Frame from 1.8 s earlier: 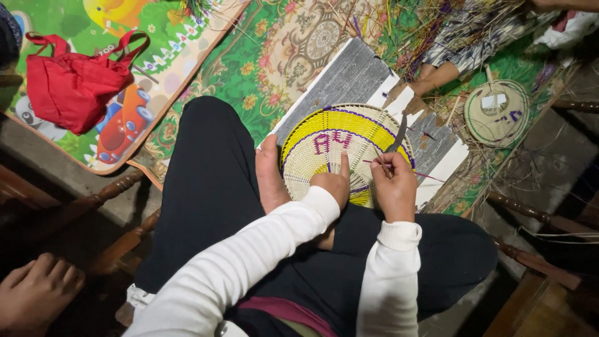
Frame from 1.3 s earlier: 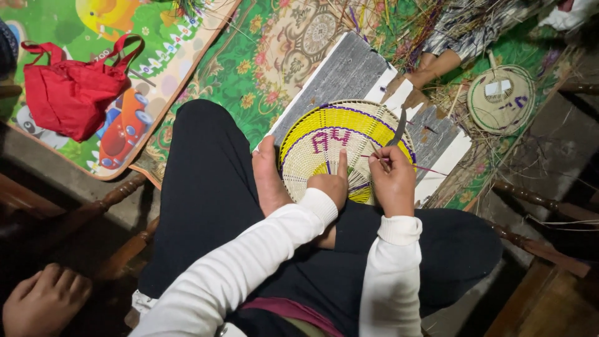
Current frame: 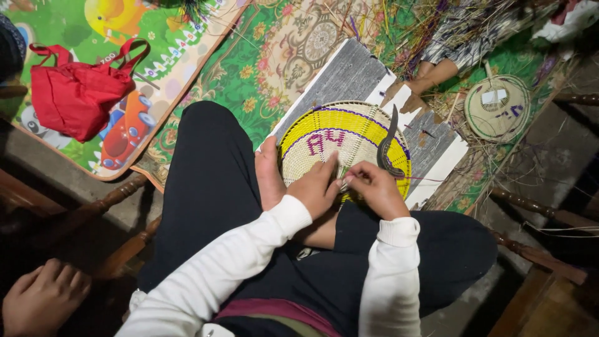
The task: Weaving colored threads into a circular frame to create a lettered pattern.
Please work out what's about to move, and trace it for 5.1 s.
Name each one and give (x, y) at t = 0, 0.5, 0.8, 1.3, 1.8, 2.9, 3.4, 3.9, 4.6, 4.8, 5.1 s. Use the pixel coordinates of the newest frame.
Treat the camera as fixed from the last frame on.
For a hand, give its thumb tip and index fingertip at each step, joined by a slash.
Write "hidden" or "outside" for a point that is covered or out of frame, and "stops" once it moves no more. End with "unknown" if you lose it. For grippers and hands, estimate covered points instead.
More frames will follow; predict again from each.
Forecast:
thin magenta straw strand: (398, 178) (358, 186) (322, 209) (351, 198) (336, 207) (251, 160) (246, 158) stops
left hand: (340, 183)/(336, 153) (329, 186)/(322, 191) (341, 213)/(333, 184) (330, 204)/(325, 210) (336, 219)/(334, 227) (310, 195)/(312, 192) (310, 195)/(312, 191) (310, 196)/(312, 191) (311, 195)/(312, 191) (313, 195)/(312, 191) (317, 194)/(317, 187)
right hand: (343, 180)/(345, 175) (386, 186)/(390, 184) (350, 210)/(351, 205) (348, 202)/(348, 197) (344, 209)/(345, 203) (333, 156)/(331, 162) (331, 156)/(331, 159) (331, 155)/(332, 160) (331, 155)/(331, 159) (340, 163)/(336, 162) (326, 197)/(325, 190)

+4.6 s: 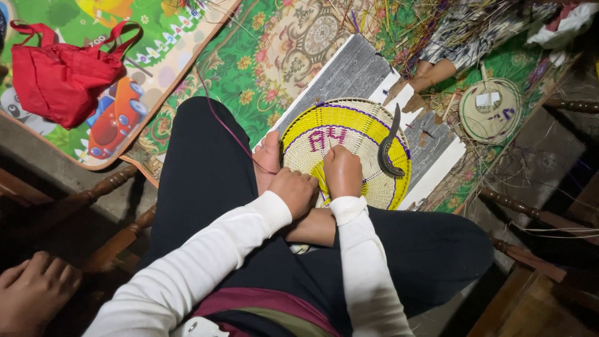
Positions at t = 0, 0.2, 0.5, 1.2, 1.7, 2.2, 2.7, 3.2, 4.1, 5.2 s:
thin magenta straw strand: (247, 152) (249, 153) (246, 152) (246, 158) (239, 152) (239, 152) (241, 160) stops
left hand: (311, 192)/(311, 188) (313, 192)/(312, 188) (319, 191)/(318, 185) (315, 178)/(308, 175) (305, 170)/(299, 169) (323, 188)/(315, 181) (322, 186)/(318, 181) (316, 189)/(315, 183) (308, 188)/(312, 184) (311, 182)/(314, 177)
right hand: (333, 152)/(331, 156) (343, 160)/(337, 159) (327, 194)/(327, 187) (342, 193)/(344, 188) (345, 193)/(347, 187) (347, 193)/(349, 189) (347, 193)/(349, 189) (366, 164)/(359, 167) (343, 154)/(333, 166) (322, 178)/(318, 180)

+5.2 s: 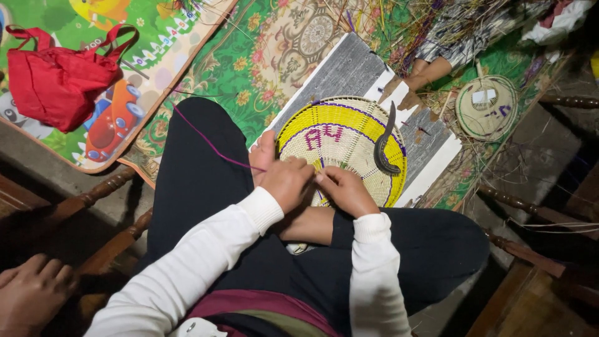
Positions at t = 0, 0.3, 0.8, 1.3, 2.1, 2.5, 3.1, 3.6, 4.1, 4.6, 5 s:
thin magenta straw strand: (237, 163) (247, 137) (248, 134) (238, 150) (233, 167) (237, 168) stops
left hand: (308, 181)/(310, 176) (277, 141)/(270, 144) (303, 161)/(296, 161) (329, 187)/(325, 182) (320, 153)/(314, 155) (326, 143)/(317, 148) (326, 144)/(316, 148) (325, 142)/(316, 147) (326, 142)/(318, 146) (331, 141)/(323, 145) (325, 131)/(328, 137)
right hand: (319, 177)/(315, 179) (355, 180)/(355, 180) (352, 186)/(352, 184) (334, 187)/(335, 185) (355, 160)/(355, 160) (351, 149)/(356, 149) (349, 147)/(355, 147) (349, 148)/(354, 148) (345, 148)/(353, 147) (343, 149)/(353, 145) (340, 143)/(341, 136)

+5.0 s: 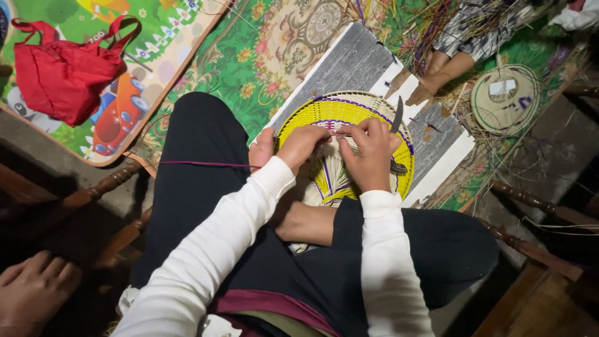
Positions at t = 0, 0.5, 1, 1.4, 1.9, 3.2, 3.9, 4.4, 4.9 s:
left hand: (327, 127)/(329, 133) (326, 138)/(317, 141) (326, 139)/(318, 142) (326, 140)/(317, 144) (326, 140)/(318, 144) (329, 139)/(319, 141) (324, 139)/(315, 140) stops
right hand: (341, 140)/(342, 133) (347, 135)/(359, 142) (350, 145)/(357, 143) (348, 146)/(355, 143) (346, 146)/(352, 144) (347, 145)/(353, 144) (342, 143)/(346, 142) stops

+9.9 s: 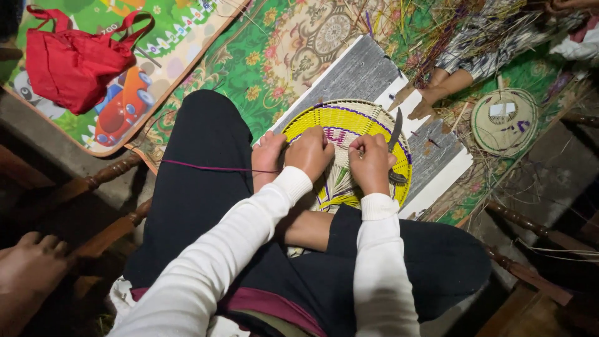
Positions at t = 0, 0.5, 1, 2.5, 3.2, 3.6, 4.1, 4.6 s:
left hand: (330, 145)/(322, 146) (332, 144)/(323, 145) (333, 143)/(323, 144) (341, 151)/(347, 147) (335, 152)/(335, 148) stops

